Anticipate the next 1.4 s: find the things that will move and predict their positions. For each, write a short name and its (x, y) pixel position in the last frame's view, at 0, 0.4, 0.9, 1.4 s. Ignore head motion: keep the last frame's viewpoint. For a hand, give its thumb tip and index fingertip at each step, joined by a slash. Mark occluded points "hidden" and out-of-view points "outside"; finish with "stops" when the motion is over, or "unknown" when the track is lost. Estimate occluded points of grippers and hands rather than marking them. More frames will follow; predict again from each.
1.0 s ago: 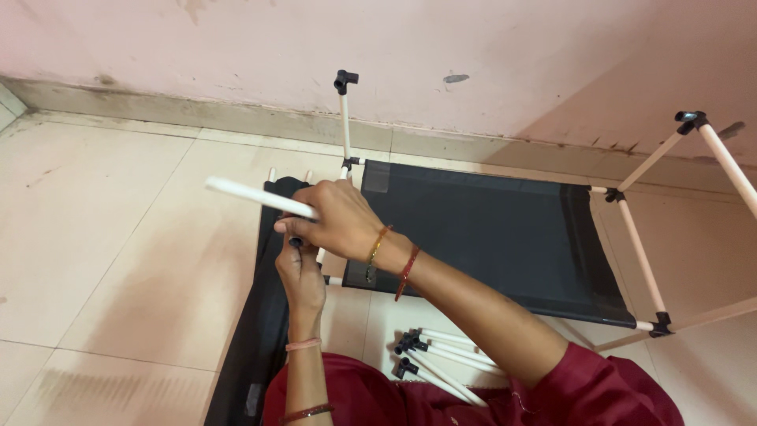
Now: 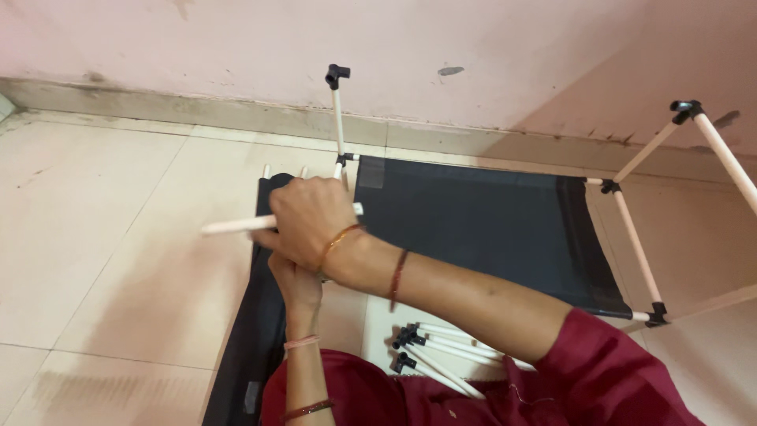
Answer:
white plastic rod: (274, 221) (257, 222) (377, 232) (395, 265)
black plastic corner connector: hidden hidden (354, 246) (390, 283)
left hand: (308, 232)/(310, 229) (313, 236)/(311, 227) (329, 280)/(294, 254) (393, 284)/(372, 272)
right hand: (253, 237)/(304, 230) (291, 231)/(284, 218) (366, 245)/(340, 229) (390, 269)/(380, 284)

